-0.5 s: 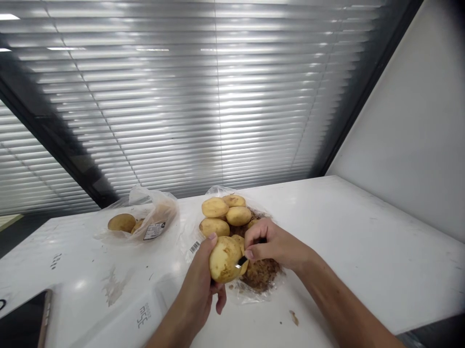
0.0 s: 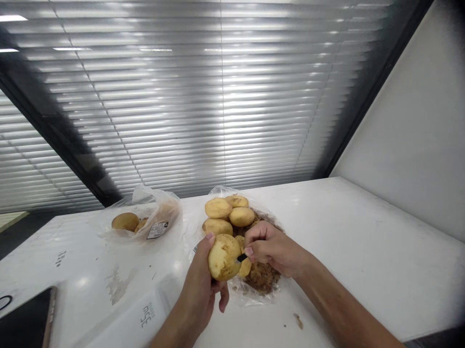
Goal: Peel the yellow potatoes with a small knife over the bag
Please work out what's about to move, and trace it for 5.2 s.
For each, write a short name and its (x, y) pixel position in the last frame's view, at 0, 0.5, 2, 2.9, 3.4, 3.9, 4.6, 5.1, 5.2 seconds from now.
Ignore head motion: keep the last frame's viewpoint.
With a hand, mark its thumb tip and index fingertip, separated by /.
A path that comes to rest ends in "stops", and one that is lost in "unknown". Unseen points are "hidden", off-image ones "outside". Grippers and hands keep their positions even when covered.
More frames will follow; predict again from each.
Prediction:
partly peeled yellow potato: (225, 257) (223, 256) (224, 256) (212, 238) (209, 239) stops
small black knife: (244, 256) (241, 248) (242, 249) (236, 238) (233, 240) (234, 244) (237, 241) (233, 244) (234, 244)
left hand: (216, 231)/(223, 254) (212, 232)/(221, 253) (214, 232)/(219, 256) (206, 229)/(209, 230) (204, 234)/(204, 221) (204, 234)/(209, 224) (202, 234)/(205, 225) stops
right hand: (244, 254)/(250, 260) (241, 247)/(249, 257) (240, 251)/(248, 260) (236, 237)/(247, 258) (233, 236)/(246, 259) (233, 238)/(249, 262) (237, 246)/(228, 241) (231, 249)/(221, 255) (232, 248)/(222, 254)

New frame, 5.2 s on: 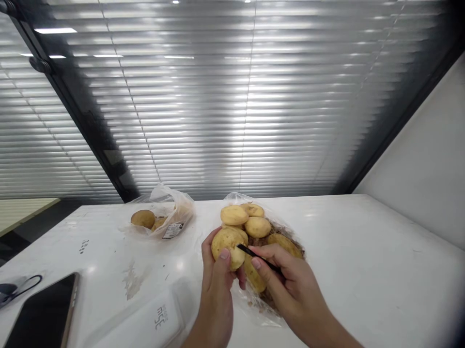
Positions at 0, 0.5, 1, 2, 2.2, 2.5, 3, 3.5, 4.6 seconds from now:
partly peeled yellow potato: (229, 248) (230, 250) (230, 251) (235, 255) (237, 257) (235, 255) (234, 254) stops
left hand: (223, 242)/(222, 232) (226, 242)/(225, 233) (226, 244)/(225, 234) (230, 244)/(232, 234) (232, 245)/(235, 236) (230, 244)/(233, 235) (228, 244)/(233, 237) (225, 243)/(227, 234) (225, 244)/(230, 239)
right hand: (254, 259)/(242, 264) (257, 260)/(246, 274) (256, 262)/(245, 260) (260, 261)/(250, 261) (260, 262)/(249, 260) stops

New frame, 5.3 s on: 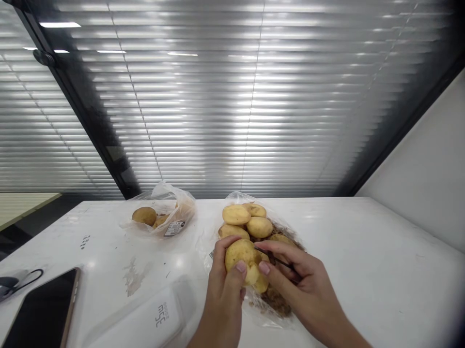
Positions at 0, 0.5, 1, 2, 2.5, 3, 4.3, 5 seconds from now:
partly peeled yellow potato: (242, 261) (244, 262) (244, 264) (234, 256) (245, 263) (254, 275) (265, 291) (262, 290)
small black knife: (272, 256) (271, 256) (266, 255) (287, 245) (300, 268) (277, 293) (288, 317) (282, 307)
left hand: (241, 256)/(240, 242) (245, 258)/(243, 243) (241, 253)/(242, 245) (232, 246)/(235, 241) (242, 249)/(246, 248) (245, 249)/(255, 254) (258, 261)/(269, 271) (254, 258)/(261, 280)
right hand: (258, 263)/(250, 249) (258, 261)/(255, 261) (260, 256)/(257, 261) (274, 251)/(275, 256) (289, 274)/(290, 277) (282, 288)/(284, 317) (298, 319)/(290, 342) (292, 310)/(282, 336)

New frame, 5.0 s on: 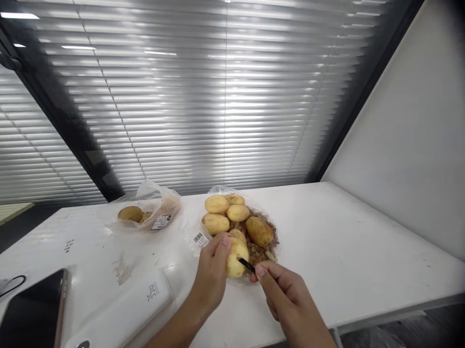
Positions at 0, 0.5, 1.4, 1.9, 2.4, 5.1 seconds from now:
partly peeled yellow potato: (235, 257) (240, 262) (242, 270) (243, 270) (239, 261) (233, 256)
small black knife: (250, 267) (255, 270) (263, 278) (264, 277) (262, 276) (251, 271)
left hand: (228, 234)/(236, 251) (235, 237)/(243, 254) (241, 244)/(241, 267) (241, 242)/(244, 264) (234, 235)/(234, 257) (226, 240)/(238, 244)
right hand: (255, 265)/(252, 289) (259, 267)/(262, 293) (265, 271)/(269, 297) (269, 271)/(271, 297) (267, 284)/(257, 275) (253, 272)/(252, 281)

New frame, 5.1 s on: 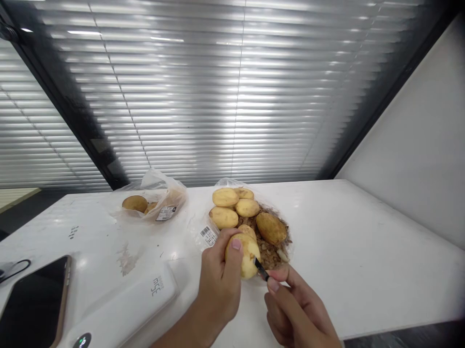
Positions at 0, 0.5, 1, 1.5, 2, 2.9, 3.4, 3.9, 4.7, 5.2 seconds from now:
partly peeled yellow potato: (244, 255) (248, 260) (245, 255) (241, 253) (253, 270) (254, 269) (253, 267) (254, 266) (250, 260) (249, 257)
small black knife: (264, 273) (265, 272) (258, 265) (254, 265) (272, 279) (279, 277) (276, 280) (278, 281) hidden hidden
left hand: (236, 237)/(248, 241) (241, 234)/(244, 257) (237, 232)/(243, 254) (233, 235)/(242, 248) (250, 239)/(247, 265) (251, 238)/(249, 264) (250, 237)/(248, 264) (251, 240)/(252, 265) (245, 240)/(249, 257) (245, 240)/(249, 251)
right hand: (269, 274)/(263, 282) (268, 267)/(268, 281) (262, 265)/(261, 281) (259, 270)/(256, 293) (276, 276)/(285, 296) (277, 273)/(286, 295) (276, 288)/(279, 302) (287, 275)/(295, 302) unknown

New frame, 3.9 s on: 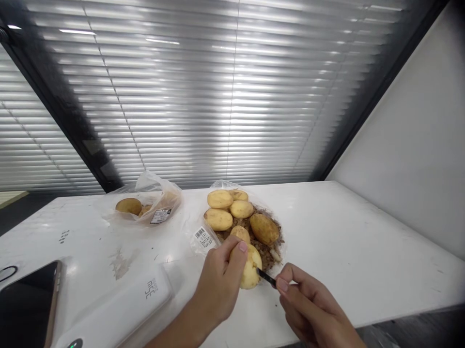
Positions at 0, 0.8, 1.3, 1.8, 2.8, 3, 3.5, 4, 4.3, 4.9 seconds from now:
partly peeled yellow potato: (247, 266) (243, 260) (243, 257) (249, 269) (254, 280) (257, 284) (257, 286) (247, 265) (236, 247) (230, 238)
small black knife: (270, 279) hidden hidden hidden (279, 275) (281, 275) (276, 273) (268, 258) (259, 247) (251, 241)
left hand: (245, 240)/(246, 265) (239, 241)/(243, 257) (239, 240)/(243, 251) (244, 239)/(245, 265) (256, 246)/(245, 275) (260, 251)/(248, 279) (262, 253)/(252, 282) (246, 236)/(241, 261) (237, 229)/(240, 243) (232, 227)/(229, 228)

